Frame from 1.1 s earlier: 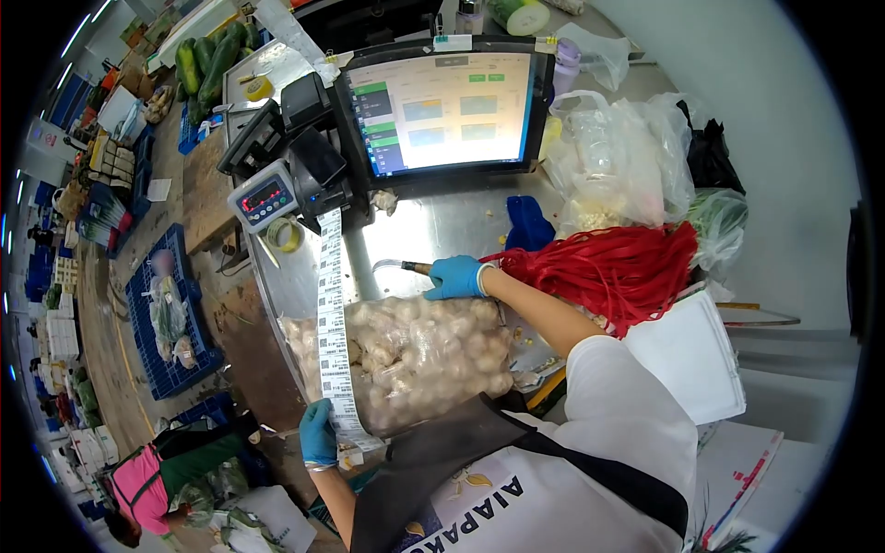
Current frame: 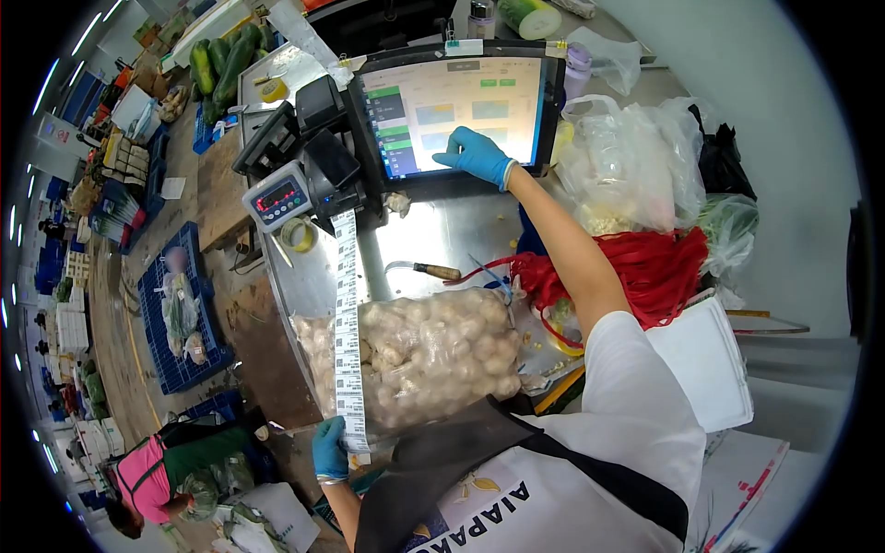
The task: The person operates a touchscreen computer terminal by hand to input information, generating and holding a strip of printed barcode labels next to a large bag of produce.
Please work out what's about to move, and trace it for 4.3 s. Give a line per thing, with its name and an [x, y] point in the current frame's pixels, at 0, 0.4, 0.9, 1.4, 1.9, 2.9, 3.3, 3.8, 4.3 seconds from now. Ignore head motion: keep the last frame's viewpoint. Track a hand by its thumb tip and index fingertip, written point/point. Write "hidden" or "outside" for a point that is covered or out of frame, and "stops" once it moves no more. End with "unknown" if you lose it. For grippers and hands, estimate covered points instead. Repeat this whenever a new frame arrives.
left hand: [337, 419]/[342, 419] [341, 421]/[348, 425] [334, 423]/[341, 428] [334, 423]/[340, 428] [335, 424]/[342, 426] [336, 426]/[340, 427] [332, 435]/[338, 442] [335, 442]/[339, 449] [337, 443]/[341, 449]
right hand: [435, 159]/[454, 158] [437, 159]/[455, 158] [433, 138]/[452, 140] [402, 145]/[422, 140] [454, 175]/[473, 175] [450, 196]/[466, 196] [447, 177]/[462, 178] [434, 172]/[452, 174] [432, 174]/[450, 174]

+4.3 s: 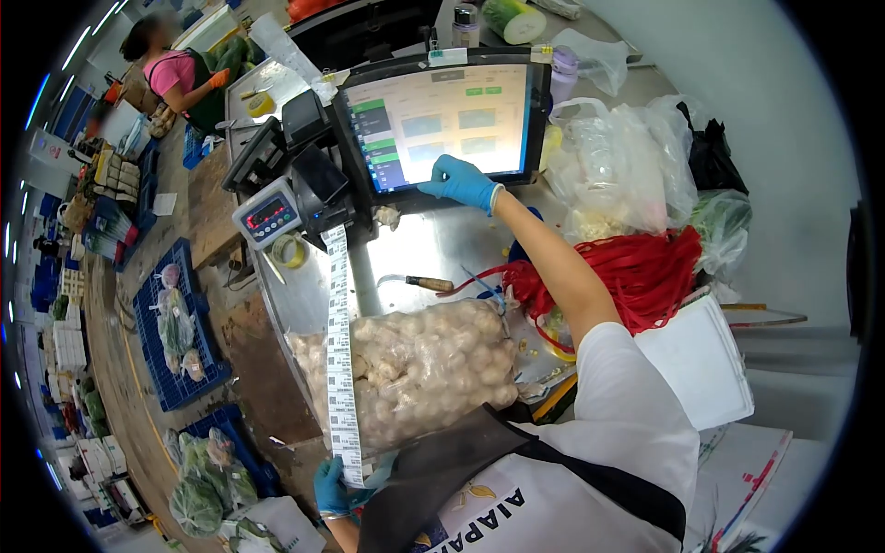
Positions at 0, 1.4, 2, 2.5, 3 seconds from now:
right hand: [420, 187]/[438, 186] [414, 176]/[433, 174] [436, 186]/[453, 188] [442, 201]/[461, 203] [447, 202]/[464, 203]

